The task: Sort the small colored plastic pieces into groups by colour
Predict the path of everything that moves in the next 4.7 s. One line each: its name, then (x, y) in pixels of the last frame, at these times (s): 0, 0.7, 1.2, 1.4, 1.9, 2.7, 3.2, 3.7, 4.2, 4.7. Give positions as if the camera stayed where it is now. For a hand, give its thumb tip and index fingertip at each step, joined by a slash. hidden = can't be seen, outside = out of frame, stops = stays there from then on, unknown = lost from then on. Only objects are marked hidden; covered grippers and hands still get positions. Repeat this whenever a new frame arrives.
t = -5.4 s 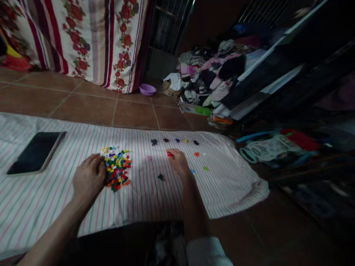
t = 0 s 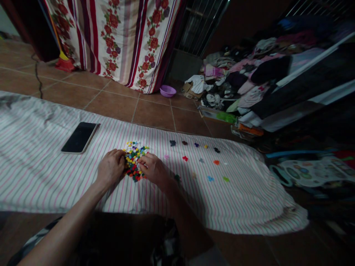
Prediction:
small grey plastic piece: hidden hidden hidden (140, 157) (151, 157) (205, 159) (204, 161) (204, 159) hidden hidden
right hand: (141, 164)/(138, 165) (139, 166)/(137, 165) (138, 163)/(138, 165) (142, 161)/(141, 164) (151, 158)/(151, 157) (208, 160)/(205, 158) (210, 164)/(205, 160) (209, 163)/(205, 157) (191, 153)/(184, 148) (140, 159)/(134, 158)

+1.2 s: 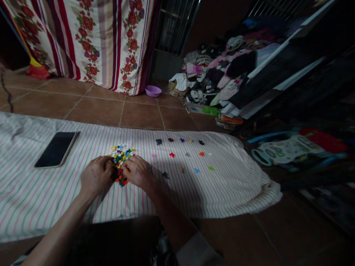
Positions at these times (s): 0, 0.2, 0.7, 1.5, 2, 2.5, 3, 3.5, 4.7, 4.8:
small grey plastic piece: hidden (126, 160) (137, 158) (190, 152) (190, 154) (191, 153) hidden hidden hidden hidden
left hand: (109, 161)/(112, 160) (109, 162)/(112, 160) (110, 161)/(113, 160) (111, 162)/(112, 161) (111, 162)/(112, 160) (111, 162)/(112, 160) (107, 163)/(112, 160) (100, 166)/(109, 161) (120, 183)/(119, 165) (121, 181)/(121, 164)
right hand: (124, 166)/(125, 169) (128, 163)/(127, 167) (137, 159)/(137, 158) (193, 153)/(191, 151) (196, 157)/(191, 154) (195, 156)/(191, 151) (176, 148)/(169, 145) (125, 162)/(120, 162) (132, 170)/(129, 171) (131, 171)/(129, 173)

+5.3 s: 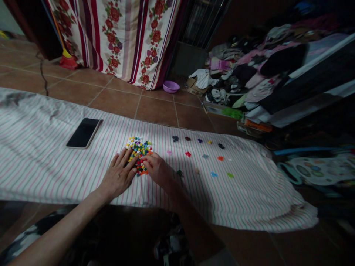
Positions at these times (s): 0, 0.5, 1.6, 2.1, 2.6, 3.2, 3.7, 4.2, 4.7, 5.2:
small tan plastic piece: hidden hidden hidden hidden (143, 157) (158, 155) (194, 158) (203, 169) (201, 172) (199, 173)
right hand: (146, 162)/(142, 161) (143, 157)/(140, 157) (139, 156)/(137, 159) (143, 159)/(139, 160) (145, 159)/(140, 158) (158, 159)/(153, 156) (193, 160)/(188, 157) (204, 170)/(201, 168) (199, 174)/(198, 173) (198, 173)/(196, 172)

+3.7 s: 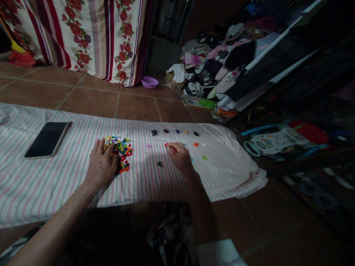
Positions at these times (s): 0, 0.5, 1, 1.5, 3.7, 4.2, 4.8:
small tan plastic piece: (167, 147) (178, 155) (177, 159) (175, 159) (175, 159) (175, 159) hidden
small black plastic piece: hidden hidden hidden hidden (125, 163) (138, 156) (167, 144)
left hand: (115, 155)/(115, 145) (113, 153)/(111, 145) (112, 153)/(111, 145) (109, 154)/(108, 146) (104, 167)/(106, 159) unknown
right hand: (171, 149)/(166, 147) (182, 157)/(179, 155) (178, 162)/(177, 160) (177, 161)/(176, 160) (129, 164)/(126, 167) (143, 156)/(142, 159) (168, 148)/(165, 147)

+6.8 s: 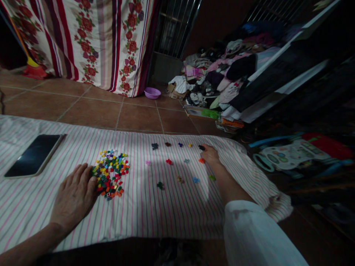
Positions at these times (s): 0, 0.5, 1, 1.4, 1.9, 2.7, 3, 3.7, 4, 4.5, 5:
small white plastic piece: hidden hidden hidden hidden hidden hidden hidden hidden hidden (114, 166) (147, 157)
left hand: (94, 187)/(96, 179) (96, 185)/(96, 175) (95, 181)/(95, 170) (96, 182)/(96, 175) stops

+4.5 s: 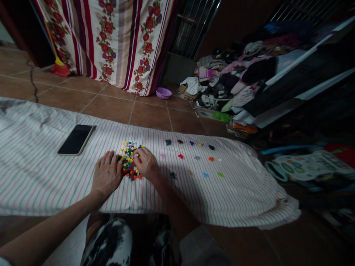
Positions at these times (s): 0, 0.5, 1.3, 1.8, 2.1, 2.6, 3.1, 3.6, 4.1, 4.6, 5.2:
small white plastic piece: (135, 155) (164, 150) (219, 158) (223, 161) (220, 161) (220, 160) (220, 160) hidden hidden hidden hidden
right hand: (136, 156)/(133, 156) (164, 151)/(159, 152) (222, 159)/(218, 158) (227, 163)/(224, 159) (223, 162)/(219, 159) (222, 161)/(220, 159) (222, 160)/(220, 159) (224, 161)/(222, 160) (223, 161)/(220, 159) (226, 161)/(224, 160) (200, 149)/(196, 145)

